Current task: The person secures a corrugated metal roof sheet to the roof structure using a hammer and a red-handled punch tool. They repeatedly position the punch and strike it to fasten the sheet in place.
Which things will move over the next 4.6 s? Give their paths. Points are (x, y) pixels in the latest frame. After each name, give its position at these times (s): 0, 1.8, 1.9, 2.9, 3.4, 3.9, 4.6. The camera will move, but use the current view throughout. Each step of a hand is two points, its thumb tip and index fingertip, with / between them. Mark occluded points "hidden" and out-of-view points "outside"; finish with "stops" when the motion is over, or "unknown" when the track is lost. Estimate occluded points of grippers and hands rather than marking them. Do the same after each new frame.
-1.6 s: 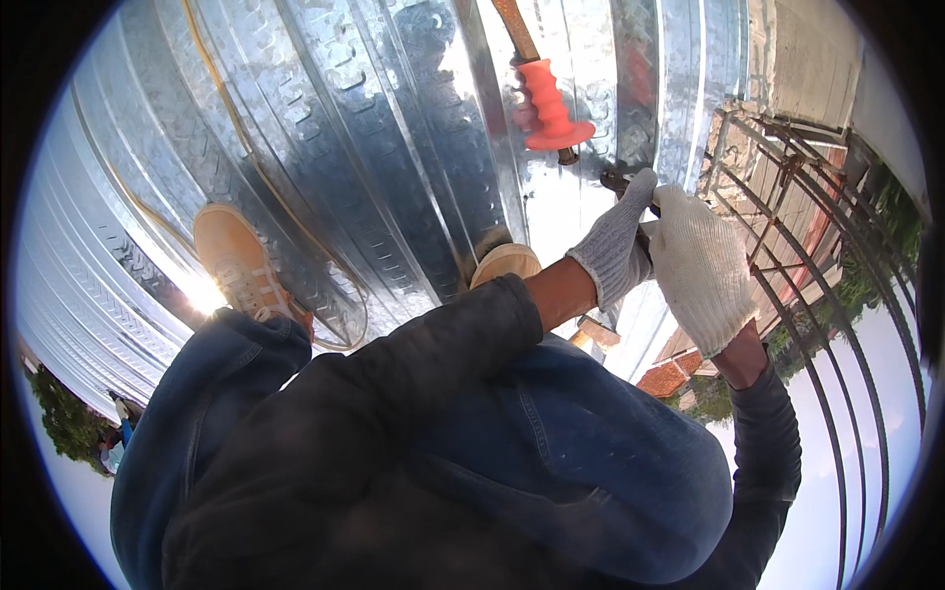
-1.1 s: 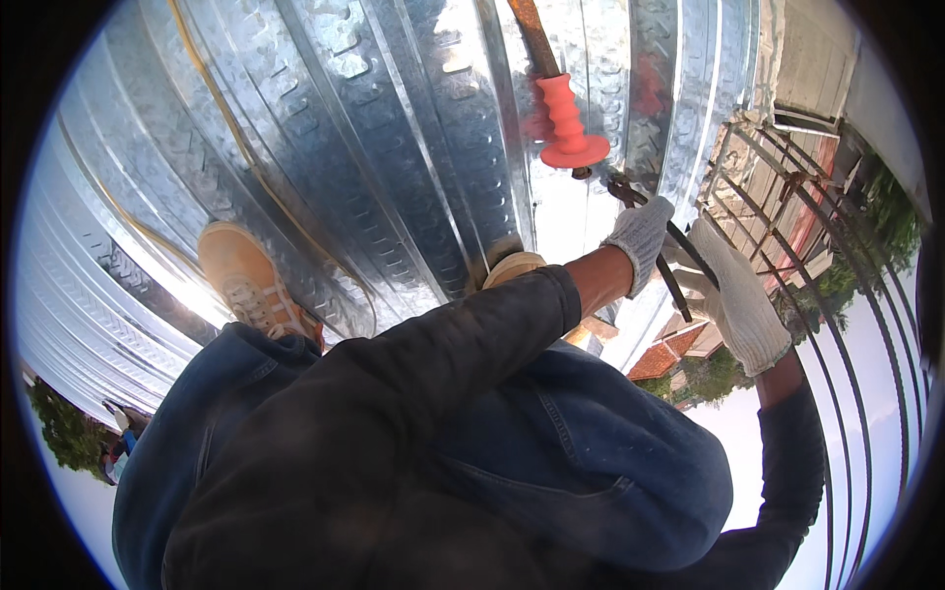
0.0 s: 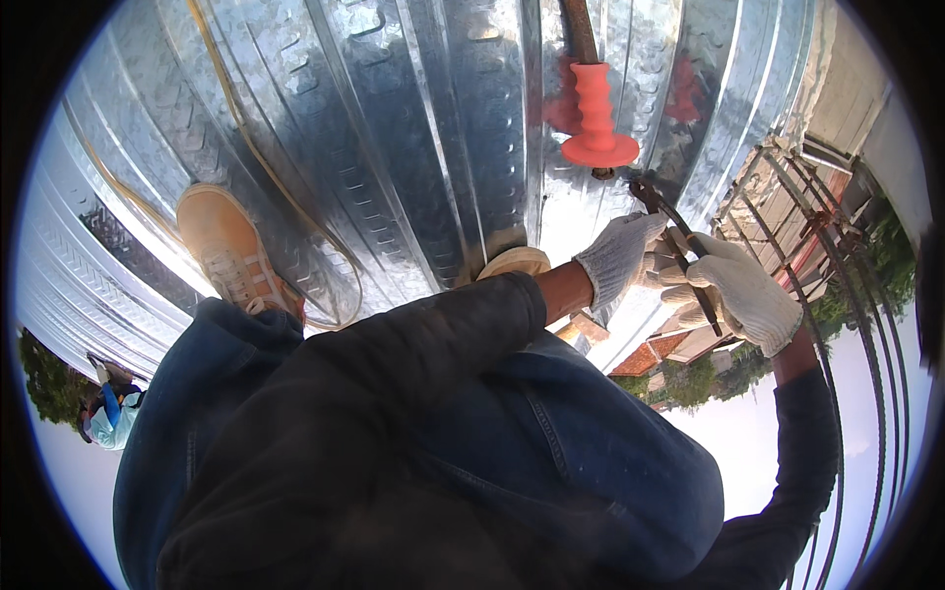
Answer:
red-handled steel punch: (591, 83) (591, 83) (591, 83) (584, 84) (675, 144) (660, 127) (646, 117)
wooden-handled hatchet hammer: (576, 332) (576, 332) (576, 332) (567, 330) (561, 332) (575, 342) (691, 296)
long metal pincers: (681, 246) (670, 255) (660, 259) (554, 297) stops
left hand: (662, 217)/(669, 233) (664, 222)/(660, 246) (651, 224)/(648, 242) (585, 133)/(610, 100) (690, 131)/(690, 97) (657, 126)/(672, 80) (668, 132)/(652, 82)
right hand: (691, 268)/(671, 256) (668, 259)/(657, 260) (652, 266)/(640, 260) (563, 323)/(579, 319) (553, 336)/(564, 334) (557, 343)/(568, 345) (652, 315)/(667, 275)

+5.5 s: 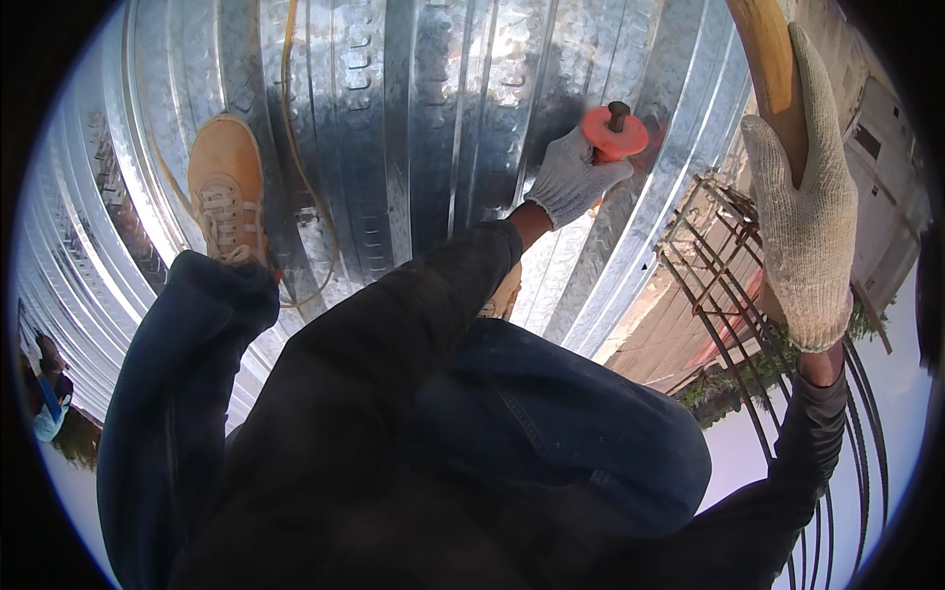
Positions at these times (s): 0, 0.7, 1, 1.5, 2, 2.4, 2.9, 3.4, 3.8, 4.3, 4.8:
red-handled steel punch: (607, 150) (603, 146) (605, 146) (610, 151) (610, 147) (614, 151) (606, 206) (546, 248) (538, 224) (533, 217) (533, 215)
wooden-handled hatchet hammer: (778, 88) (801, 135) (780, 159) (846, 158) (725, 214) (722, 225) (575, 352) (508, 339) (495, 351) (480, 353) (478, 348)
left hand: (632, 171)/(613, 132) (626, 172)/(611, 136) (626, 171)/(610, 136) (631, 180)/(617, 143) (635, 179)/(627, 139) (638, 173)/(627, 142) (622, 247)/(627, 217) (546, 283)/(546, 277) (537, 264)/(544, 255) (531, 258)/(538, 245) (526, 256)/(538, 243)
right hand: (747, 145)/(763, 71) (759, 178)/(789, 122) (745, 183)/(778, 116) (778, 189)/(815, 135) (732, 222)/(755, 155) (704, 249)/(740, 184) (535, 358)/(563, 342) (469, 337)/(486, 331) (468, 345)/(478, 342) (458, 348)/(458, 347) (458, 340)/(456, 341)

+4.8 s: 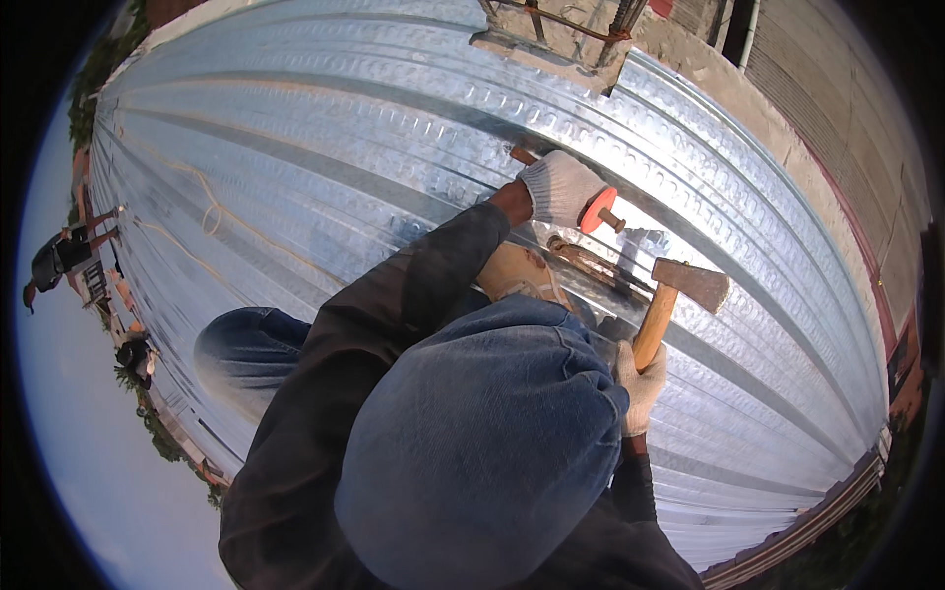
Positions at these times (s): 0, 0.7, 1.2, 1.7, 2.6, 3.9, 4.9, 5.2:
red-handled steel punch: (569, 190) (582, 185) stops
wooden-handled hatchet hammer: (651, 330) (731, 319) (606, 310) (620, 335) (647, 363) (631, 330) (637, 346) (660, 377)
left hand: (588, 219)/(584, 199) (604, 206)/(597, 196) (602, 201)/(599, 193) (602, 200)/(600, 195) (610, 196)/(603, 193) stops
right hand: (624, 340)/(634, 344) (751, 299)/(742, 286) (599, 308)/(597, 303) (617, 328)/(615, 314) (658, 335)/(649, 332) (629, 317)/(624, 306) (636, 323)/(630, 329) (672, 355)/(664, 361)

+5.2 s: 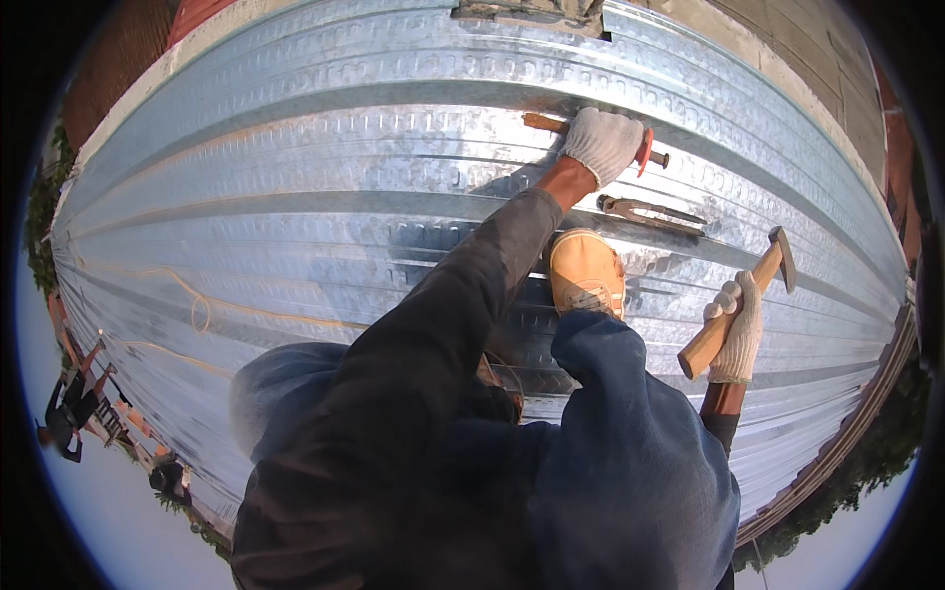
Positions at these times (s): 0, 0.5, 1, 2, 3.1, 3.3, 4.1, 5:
red-handled steel punch: (598, 140) (596, 141) (590, 139) (437, 120) (441, 120) (436, 110) (449, 101) (446, 110)
wooden-handled hatchet hammer: (743, 296) (694, 268) (690, 262) (681, 196) (650, 158) (594, 109) (351, 52) (446, 44)
left hand: (629, 140)/(622, 139) (630, 141)/(621, 137) (619, 141)/(611, 136) (448, 105)/(428, 94) (450, 107)/(427, 106) (451, 99)/(429, 93) (459, 89)/(442, 88) (455, 102)/(439, 89)
right hand: (746, 271)/(740, 280) (681, 255)/(680, 266) (674, 262)/(671, 264) (657, 233)/(661, 230) (632, 204)/(643, 202) (595, 165)/(606, 130) (366, 84)/(356, 43) (459, 69)/(477, 38)

